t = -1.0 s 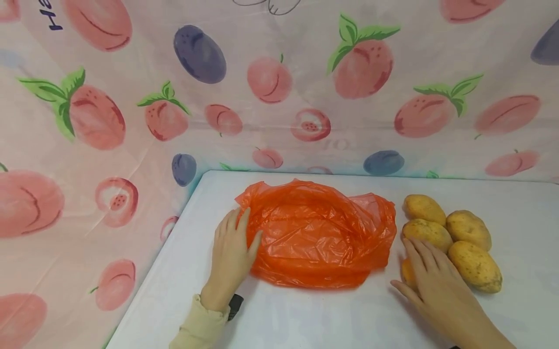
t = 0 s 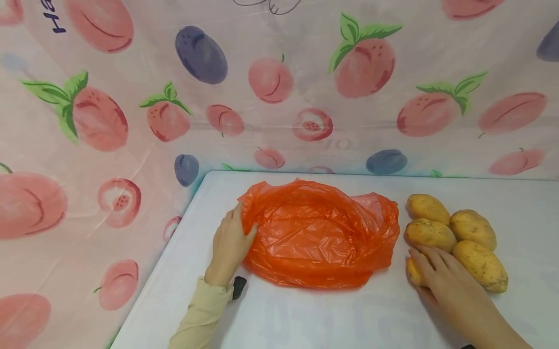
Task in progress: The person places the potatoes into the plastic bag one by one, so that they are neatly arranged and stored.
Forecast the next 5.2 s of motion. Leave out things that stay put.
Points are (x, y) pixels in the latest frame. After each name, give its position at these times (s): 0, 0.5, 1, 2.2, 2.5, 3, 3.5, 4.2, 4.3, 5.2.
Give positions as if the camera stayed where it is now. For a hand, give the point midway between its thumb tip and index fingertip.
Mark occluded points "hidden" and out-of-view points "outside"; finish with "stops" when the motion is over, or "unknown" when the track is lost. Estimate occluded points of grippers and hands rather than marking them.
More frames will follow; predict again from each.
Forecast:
yellow potato: (425, 270) (425, 270) (424, 266) (399, 236) (388, 232) (366, 223) (345, 219) (325, 218) (323, 217) (309, 210)
right hand: (410, 271) (411, 271) (407, 266) (387, 236) (376, 230) (356, 222) (336, 220) (316, 219) (313, 219) (300, 212)

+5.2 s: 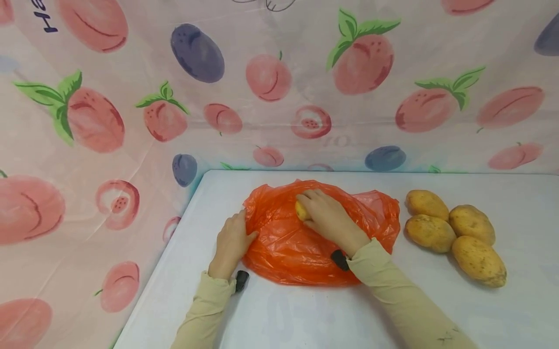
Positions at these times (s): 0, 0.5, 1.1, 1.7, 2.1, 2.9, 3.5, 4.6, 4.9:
right hand: (300, 210) (298, 208) (297, 206) (297, 207) (299, 208) (313, 213) (330, 219) (356, 224) (366, 224)

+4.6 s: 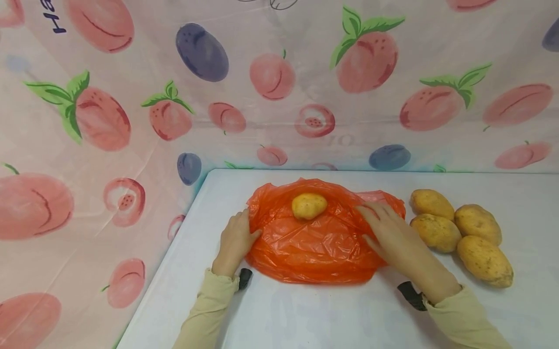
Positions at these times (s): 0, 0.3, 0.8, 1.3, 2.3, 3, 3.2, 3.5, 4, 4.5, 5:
yellow potato: (436, 233) (436, 233) (436, 233) (435, 232) (433, 231) (431, 229) (431, 230) (431, 229) (425, 225) (424, 218) (423, 211)
right hand: (360, 223) (370, 222) (382, 221) (399, 219) (412, 225) (411, 227) (412, 229) (412, 229) (407, 227) (406, 220) (408, 212)

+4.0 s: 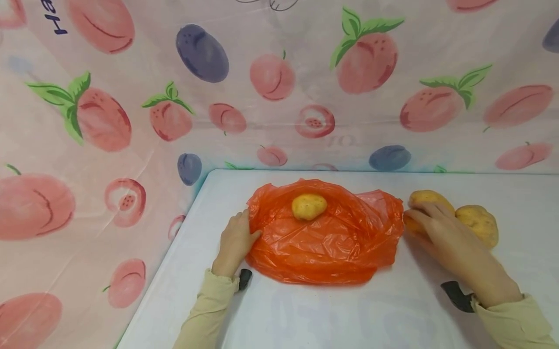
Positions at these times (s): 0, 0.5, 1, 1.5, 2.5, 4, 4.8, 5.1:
yellow potato: (425, 225) (424, 218) (423, 211) (414, 204) (377, 205) (323, 215) (302, 222) (295, 222)
right hand: (407, 227) (406, 221) (408, 212) (401, 208) (364, 207) (314, 221) (293, 228) (285, 227)

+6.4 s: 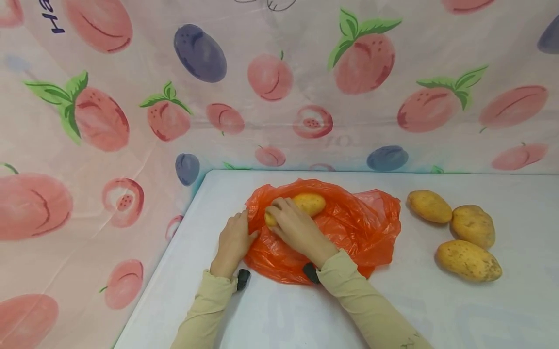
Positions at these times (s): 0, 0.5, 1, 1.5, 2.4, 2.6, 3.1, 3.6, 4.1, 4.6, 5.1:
right hand: (270, 219) (270, 218) (272, 219) (283, 219) (319, 225) (328, 226) (350, 228) (382, 230) (409, 235) (432, 251) (444, 265)

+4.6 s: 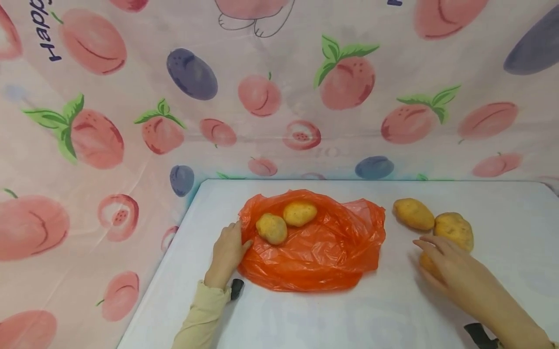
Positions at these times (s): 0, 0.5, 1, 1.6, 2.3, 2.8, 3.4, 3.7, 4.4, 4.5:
large yellow potato: (448, 268) (449, 267) (448, 268) (449, 265) (428, 248) (410, 238) (384, 228) (369, 227) (341, 228) (337, 228)
right hand: (415, 258) (426, 270) (428, 270) (429, 265) (409, 248) (392, 236) (369, 231) (356, 228) (329, 230) (325, 231)

